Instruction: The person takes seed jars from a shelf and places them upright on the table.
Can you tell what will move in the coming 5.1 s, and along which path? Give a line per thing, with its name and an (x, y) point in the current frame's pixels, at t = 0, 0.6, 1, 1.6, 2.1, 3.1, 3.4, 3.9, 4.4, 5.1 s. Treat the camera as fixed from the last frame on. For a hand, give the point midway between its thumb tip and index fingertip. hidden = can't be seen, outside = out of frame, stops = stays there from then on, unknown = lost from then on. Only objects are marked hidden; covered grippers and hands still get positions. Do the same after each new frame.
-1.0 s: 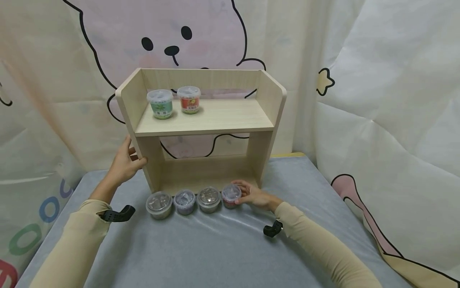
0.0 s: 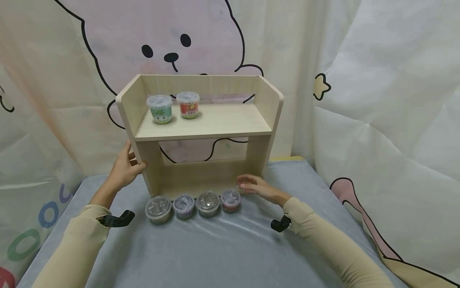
right hand: (242, 183) (240, 173) (232, 166) (223, 150) (212, 130) (204, 103) (201, 97) (196, 94) (191, 97) (190, 99)

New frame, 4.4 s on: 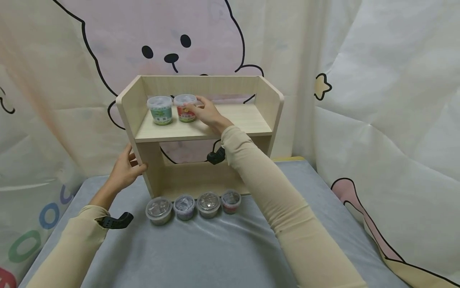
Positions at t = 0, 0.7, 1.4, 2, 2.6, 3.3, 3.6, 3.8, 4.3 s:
seed jar with orange-red label: (186, 108) (187, 110) (199, 113) (211, 118) (223, 128) (244, 151) (249, 162) (250, 168) (252, 186)
right hand: (191, 98) (190, 100) (203, 104) (214, 111) (227, 120) (249, 147) (254, 159) (255, 166) (258, 184)

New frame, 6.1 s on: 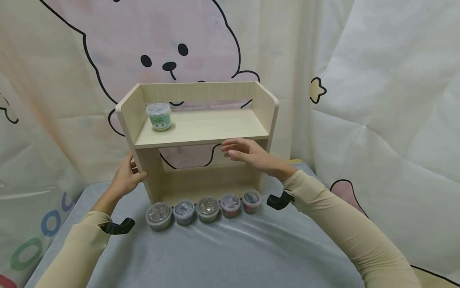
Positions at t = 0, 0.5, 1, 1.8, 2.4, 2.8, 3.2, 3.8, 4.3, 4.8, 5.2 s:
seed jar with green label: (160, 117) (160, 117) (160, 117) (159, 116) (159, 116) (159, 116) (157, 118) (161, 125) (171, 133) (190, 146) (211, 152)
right hand: (229, 149) (193, 125) (174, 116) (165, 105) (163, 106) (162, 106) (159, 110) (163, 118) (175, 126) (196, 140) (216, 148)

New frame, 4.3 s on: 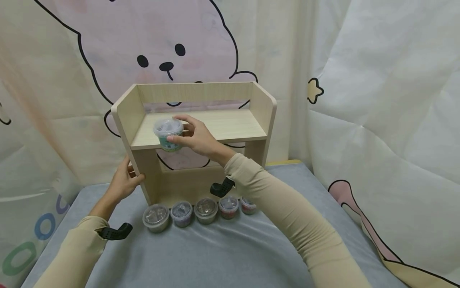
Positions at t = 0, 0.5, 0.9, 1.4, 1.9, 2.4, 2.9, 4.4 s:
seed jar with green label: (169, 134) (188, 147) (209, 154) (229, 170) (248, 176) (261, 179) (267, 185) (269, 198)
right hand: (173, 127) (194, 141) (215, 149) (233, 168) (253, 174) (267, 176) (272, 184) (276, 197)

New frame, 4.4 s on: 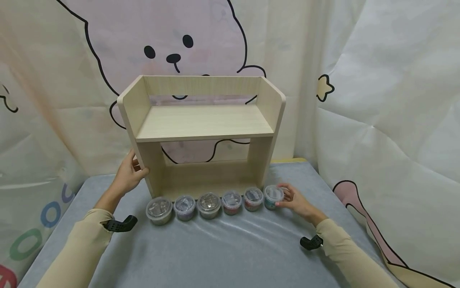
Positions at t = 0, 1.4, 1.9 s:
right hand: (280, 196) (281, 195) (287, 185)

